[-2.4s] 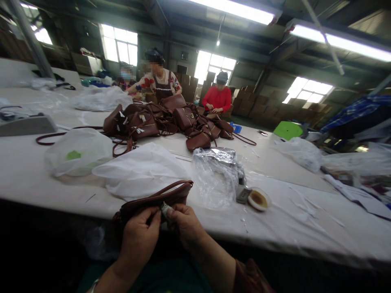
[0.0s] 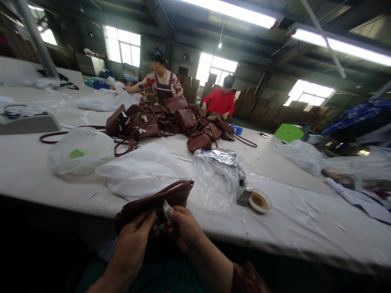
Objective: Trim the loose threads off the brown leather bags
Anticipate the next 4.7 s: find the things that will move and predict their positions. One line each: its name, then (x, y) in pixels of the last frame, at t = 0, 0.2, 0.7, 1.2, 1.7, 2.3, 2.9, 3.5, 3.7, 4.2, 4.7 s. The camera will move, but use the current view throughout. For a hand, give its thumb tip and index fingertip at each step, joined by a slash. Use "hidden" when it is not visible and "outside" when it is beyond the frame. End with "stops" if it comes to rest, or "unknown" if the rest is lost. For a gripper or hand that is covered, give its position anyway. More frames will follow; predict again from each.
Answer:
left hand: (158, 213)/(159, 211) (158, 212)/(161, 211) (159, 217)/(160, 208) (156, 217)/(161, 210) (157, 218)/(161, 211) (163, 211)/(163, 216) (167, 209)/(165, 207) (163, 211)/(163, 208) (163, 214)/(165, 210) (169, 209)/(169, 207) (169, 207)/(170, 205)

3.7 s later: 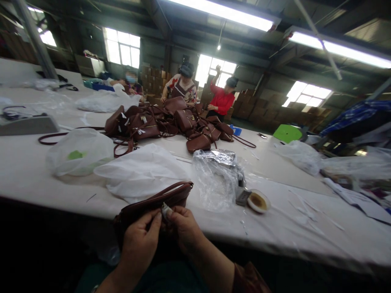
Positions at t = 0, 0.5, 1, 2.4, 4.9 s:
left hand: (163, 214)/(164, 210) (168, 209)/(168, 207) (168, 207)/(169, 205) (118, 239)/(124, 234) (31, 270)/(18, 273)
right hand: (167, 211)/(169, 221) (166, 210)/(169, 222) (167, 209)/(168, 221) (173, 206)/(168, 211) unknown

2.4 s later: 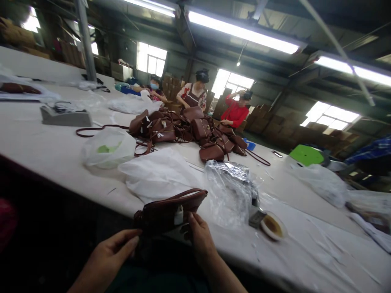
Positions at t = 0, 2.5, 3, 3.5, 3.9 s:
brown leather bag: (170, 213) hidden (165, 201) (185, 196) (196, 199)
left hand: (137, 236)/(140, 232) (54, 249)/(43, 250) (143, 234)/(148, 243) (190, 209)/(186, 224) (194, 208)/(191, 207)

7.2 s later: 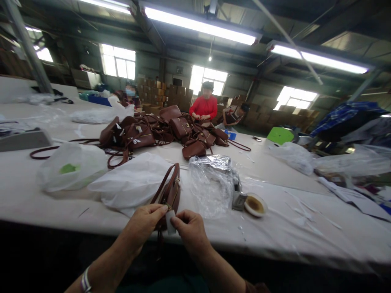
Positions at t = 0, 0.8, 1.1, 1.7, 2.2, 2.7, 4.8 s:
white paper slip: (170, 221) (164, 215) (163, 214) (163, 212) (162, 210) hidden hidden
left hand: (170, 207)/(172, 214) (164, 215)/(165, 216) (165, 211)/(165, 215) (166, 207)/(166, 211) (166, 203)/(165, 212) (162, 205)/(164, 213) unknown
right hand: (173, 219)/(172, 224) (165, 210)/(167, 216) (166, 209)/(167, 219) (166, 209)/(166, 217) (173, 209)/(167, 206) (163, 206)/(161, 205) unknown

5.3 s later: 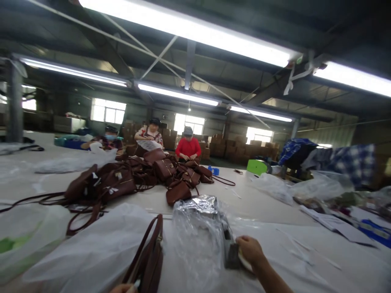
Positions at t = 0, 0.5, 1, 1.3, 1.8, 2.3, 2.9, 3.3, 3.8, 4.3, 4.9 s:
brown leather bag: hidden hidden (146, 272) (145, 267) (145, 265) (146, 261) (148, 264) (150, 266) (147, 269) (141, 276) (138, 280)
white paper slip: hidden hidden (141, 286) (138, 287) (139, 289) outside (134, 291) outside outside outside hidden
right hand: (238, 239)/(238, 248) (242, 253)/(241, 261) (184, 282)/outside (140, 289)/outside (143, 286)/outside (141, 284)/outside (140, 292)/outside outside outside (136, 280)/(134, 278) (128, 288)/outside

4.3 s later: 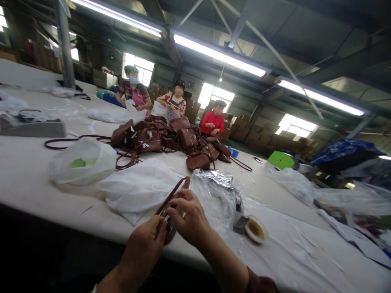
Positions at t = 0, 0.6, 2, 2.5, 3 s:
left hand: (166, 222)/(166, 230) (165, 221)/(166, 228) (173, 218)/(168, 228) (163, 222)/(166, 230) (178, 257)/(182, 249)
right hand: (171, 211)/(169, 209) (164, 214)/(159, 216) (171, 222)/(168, 223) (185, 221)/(184, 205) (173, 234)/(171, 234)

